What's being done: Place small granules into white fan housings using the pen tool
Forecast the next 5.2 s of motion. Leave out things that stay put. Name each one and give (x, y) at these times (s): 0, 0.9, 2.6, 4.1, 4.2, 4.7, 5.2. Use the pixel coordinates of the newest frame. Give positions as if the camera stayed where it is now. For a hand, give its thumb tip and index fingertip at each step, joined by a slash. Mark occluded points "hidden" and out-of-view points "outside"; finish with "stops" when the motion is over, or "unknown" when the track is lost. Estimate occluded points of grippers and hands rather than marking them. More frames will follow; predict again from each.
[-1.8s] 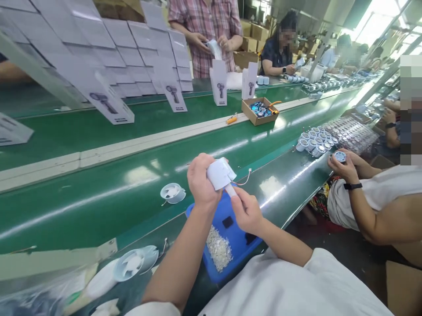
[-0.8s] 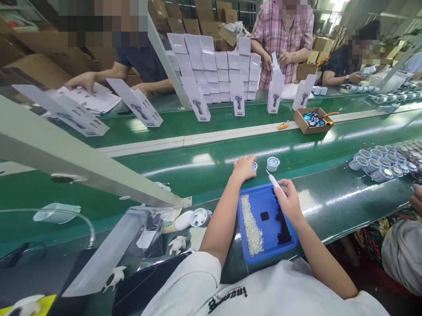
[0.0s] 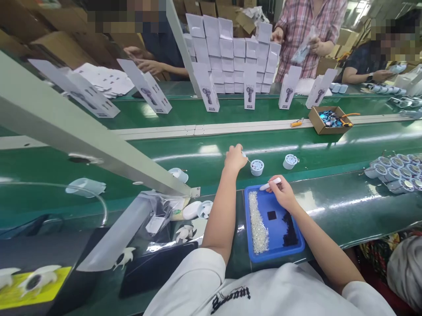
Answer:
white pen tool: (270, 184) (292, 181) (269, 213) (322, 193) (323, 193) (325, 194) (288, 193)
white fan housing: (243, 156) (247, 140) (279, 151) (312, 166) (313, 165) (321, 171) (323, 181)
left hand: (245, 160)/(243, 151) (251, 144)/(250, 135) (272, 143)/(268, 143) (308, 158)/(294, 161) (308, 157)/(293, 160) (313, 163)/(298, 164) (295, 158)/(282, 174)
right hand: (268, 182)/(270, 183) (287, 176)/(290, 182) (256, 219)/(261, 215) (321, 197)/(325, 193) (323, 198)/(326, 193) (325, 199)/(328, 195) (285, 201)/(279, 191)

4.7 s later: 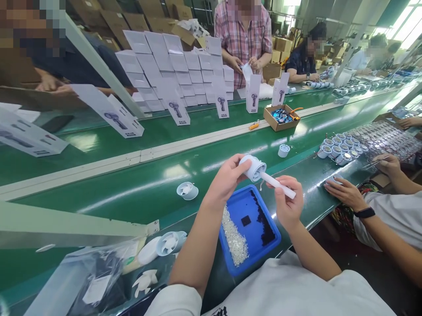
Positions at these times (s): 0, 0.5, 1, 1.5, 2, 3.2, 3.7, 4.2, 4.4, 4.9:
white pen tool: (278, 184) (250, 194) (245, 192) (251, 187) (249, 194) (241, 199) (250, 192) (250, 194) (252, 193) (251, 203)
white fan housing: (253, 168) (266, 176) (263, 170) (237, 164) (233, 170) stops
white fan housing: (187, 190) (187, 190) (187, 190) (187, 190) (213, 182) (184, 162) (183, 157) (181, 155) (180, 154) (186, 155)
left hand: (256, 160)/(249, 163) (238, 160)/(232, 178) (236, 157)/(231, 174) (242, 167)/(227, 159) (218, 186)/(213, 172) (214, 158)/(208, 149) (207, 144)/(198, 143) (203, 139)/(197, 144) (199, 138)/(195, 143) (200, 139)/(204, 141)
right hand: (278, 189)/(280, 185) (247, 202)/(241, 194) (247, 198)/(232, 194) (253, 192)/(244, 193) (247, 199)/(248, 195) (235, 198)/(239, 199) (246, 190)/(250, 195) (246, 192)/(250, 196) (247, 193)/(250, 195) (244, 203)/(246, 205)

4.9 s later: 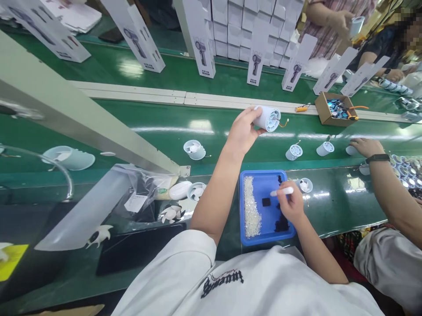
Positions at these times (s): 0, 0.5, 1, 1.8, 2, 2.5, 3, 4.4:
white pen tool: (282, 191) (318, 172) (307, 171) (290, 187) (289, 190) (308, 180) (309, 189) hidden
white fan housing: (267, 118) hidden hidden hidden hidden hidden hidden (408, 266)
left hand: (262, 105)/(262, 109) (295, 127)/(291, 129) (300, 134)/(290, 141) (310, 124)/(273, 156) (312, 131)/(274, 161) (345, 147)/(313, 143) (343, 164)/(312, 157) (316, 196)/(314, 200)
right hand: (275, 188)/(276, 191) (317, 177)/(323, 172) (304, 173)/(304, 170) (294, 193)/(270, 185) (290, 199)/(275, 202) (312, 186)/(290, 177) (310, 198)/(298, 183) (342, 225)/(364, 213)

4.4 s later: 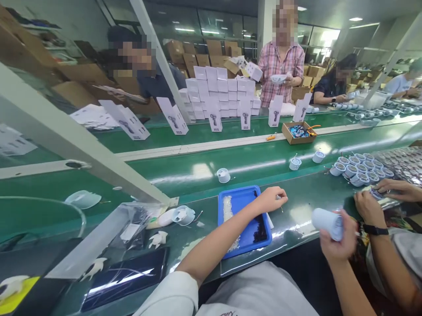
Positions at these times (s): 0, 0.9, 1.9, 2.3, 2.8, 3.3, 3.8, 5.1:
white fan housing: (328, 223) (280, 235) (314, 215) (320, 201) (314, 199) (336, 194) (337, 196) (291, 218)
white fan impeller: hidden hidden (254, 224) (254, 227) (247, 229) (245, 227) (247, 223) (245, 222)
left hand: (285, 199)/(285, 203) (269, 210)/(279, 214) (257, 205)/(256, 221) (254, 203)/(255, 225) (249, 210)/(247, 226) (251, 211)/(247, 225) (247, 201)/(245, 216) (248, 207)/(249, 218)
right hand: (312, 220)/(329, 204) (281, 242)/(290, 216) (308, 222)/(314, 205) (318, 203)/(320, 188) (309, 197)/(319, 185) (323, 196)/(348, 185) (318, 195)/(349, 188) (299, 227)/(292, 206)

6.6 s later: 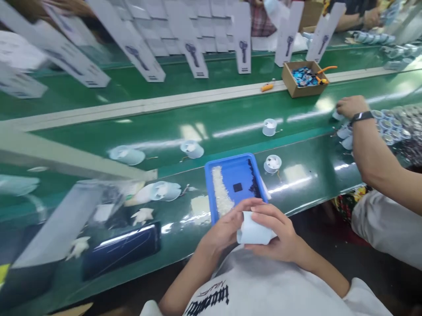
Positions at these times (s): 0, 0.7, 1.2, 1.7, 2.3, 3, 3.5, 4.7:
white pen tool: hidden hidden hidden hidden hidden (271, 179) (263, 182) (251, 188)
white fan housing: (256, 228) (185, 236) (164, 232) (173, 222) (154, 230) stops
white fan housing: (269, 127) (269, 127) (257, 127) (180, 147) (157, 189) (164, 186) (169, 185) (169, 185)
white fan housing: (192, 149) (192, 149) (192, 149) (169, 150) (151, 175) stops
white fan housing: (127, 155) (127, 155) (127, 155) (127, 155) (127, 155) (177, 133) hidden (156, 111)
left hand: (240, 212)/(258, 203) (176, 241)/(188, 216) (177, 224)/(175, 214) (187, 217)/(182, 205) (191, 194)/(178, 181) (186, 140)/(170, 133) unknown
right hand: (245, 249)/(250, 217) (215, 204)/(204, 181) (251, 125)/(249, 115) (190, 149)/(192, 148) (239, 160)/(238, 165) (268, 185)/(270, 181) (260, 186)/(266, 184) (244, 189)/(247, 187)

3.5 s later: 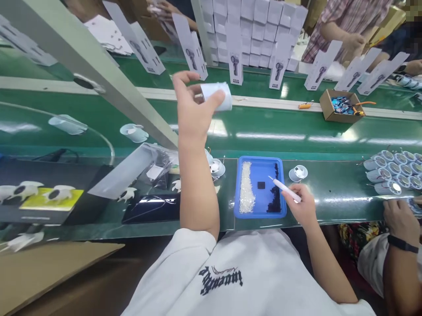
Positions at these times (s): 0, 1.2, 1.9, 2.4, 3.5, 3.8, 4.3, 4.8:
white pen tool: (286, 190) (275, 192) (286, 186) (282, 184) (301, 164) (295, 167) (281, 173) (287, 159)
white fan housing: hidden (238, 113) (235, 110) (238, 107) (274, 134) (275, 138) (279, 150) (283, 137)
right hand: (284, 193)/(288, 192) (270, 191)/(271, 190) (281, 184)/(284, 183) (277, 184)/(278, 185) (299, 167)/(305, 166) (292, 169)/(295, 167) (282, 177)/(269, 178) (288, 163)/(275, 166)

